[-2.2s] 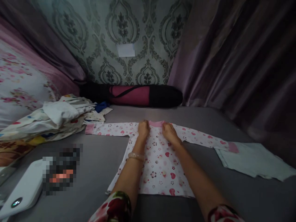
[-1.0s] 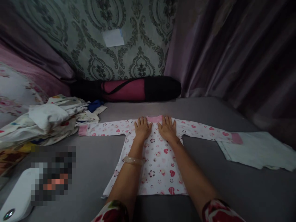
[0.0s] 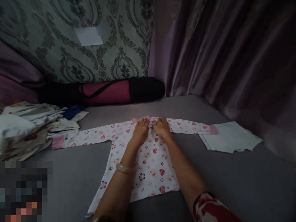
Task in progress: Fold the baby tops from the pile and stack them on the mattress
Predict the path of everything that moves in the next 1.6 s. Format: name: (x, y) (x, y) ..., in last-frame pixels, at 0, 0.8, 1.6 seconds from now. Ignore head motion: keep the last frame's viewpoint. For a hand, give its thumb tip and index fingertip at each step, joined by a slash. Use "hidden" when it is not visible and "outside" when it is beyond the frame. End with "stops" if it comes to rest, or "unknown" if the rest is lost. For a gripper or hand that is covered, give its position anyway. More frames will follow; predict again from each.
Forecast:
left hand: (147, 128)/(149, 121) (157, 132)/(156, 124) (146, 125)/(143, 119)
right hand: (157, 120)/(160, 119) (166, 117)/(164, 117) (156, 119)/(163, 116)

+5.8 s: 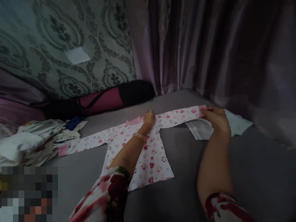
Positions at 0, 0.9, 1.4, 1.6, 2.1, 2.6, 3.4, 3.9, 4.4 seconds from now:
white and pink patterned long-sleeved baby top: (145, 147) (143, 149) (136, 149) stops
left hand: (154, 116)/(154, 114) (158, 124)/(158, 123) (125, 121)/(128, 122) (112, 122)/(124, 125) (119, 126)/(118, 128) (114, 130)/(111, 126) (115, 129)/(116, 127) (120, 132)/(120, 131) (110, 129)/(110, 127)
right hand: (201, 110)/(203, 109) (150, 102)/(153, 100) (139, 110)/(140, 105) (127, 129)/(125, 125) (157, 109)/(156, 109) (146, 124)/(150, 117) (144, 123)/(149, 115) (143, 124)/(149, 116) (133, 129)/(135, 122)

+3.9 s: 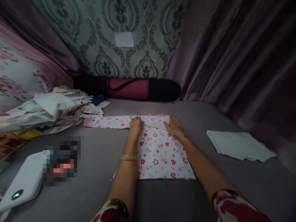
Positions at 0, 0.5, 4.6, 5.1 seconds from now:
left hand: (143, 122)/(142, 121) (135, 117)/(134, 115) (94, 122)/(92, 120) (95, 121)/(90, 119)
right hand: (165, 121)/(171, 117) (155, 123)/(157, 118) (131, 185)/(123, 175) (135, 123)/(135, 118)

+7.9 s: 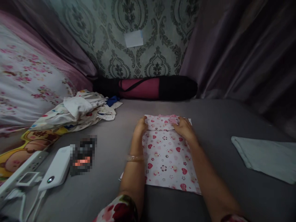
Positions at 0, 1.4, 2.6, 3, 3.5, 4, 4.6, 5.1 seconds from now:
left hand: (144, 125)/(147, 118) (146, 119)/(147, 117) (155, 121)/(146, 116) (156, 121)/(149, 116) (160, 121)/(152, 116) (151, 115)/(147, 111) (132, 108)/(129, 104) (131, 108)/(128, 105)

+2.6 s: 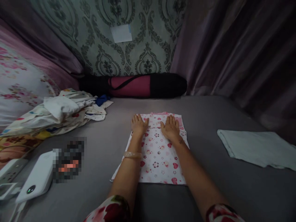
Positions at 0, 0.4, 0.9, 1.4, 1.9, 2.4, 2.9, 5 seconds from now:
left hand: (147, 119)/(138, 115) (148, 119)/(141, 114) (151, 118)/(144, 114) (142, 113)/(139, 109) (121, 106)/(118, 103) (119, 106)/(117, 104) (120, 106)/(119, 105) (140, 122)/(134, 119)
right hand: (162, 122)/(169, 117) (171, 120)/(176, 115) (167, 119)/(170, 113) (161, 118)/(165, 113) (155, 117)/(159, 112) (145, 119)/(149, 113) (136, 118)/(139, 112) (192, 212)/(181, 185)

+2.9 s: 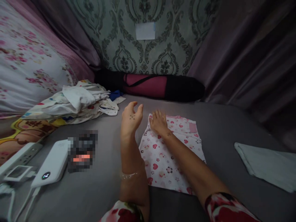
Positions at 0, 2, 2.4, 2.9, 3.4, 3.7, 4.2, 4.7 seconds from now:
white and pink patterned long-sleeved baby top: (171, 148) (171, 148) (171, 149) (173, 150) (173, 150) (174, 151) (175, 154) (177, 160)
left hand: (142, 105)/(139, 103) (154, 123)/(147, 119) (137, 160)/(132, 149) (138, 176)/(138, 168) (139, 170)/(137, 168) (140, 167)/(140, 160) (133, 178)/(137, 168) (136, 184)/(137, 179)
right hand: (150, 118)/(153, 112) outside/(198, 197) (222, 213)/(210, 195) (221, 204)/(208, 193) (222, 197)/(211, 188) (219, 190)/(211, 178) (239, 203)/(221, 191) (250, 221)/(233, 210)

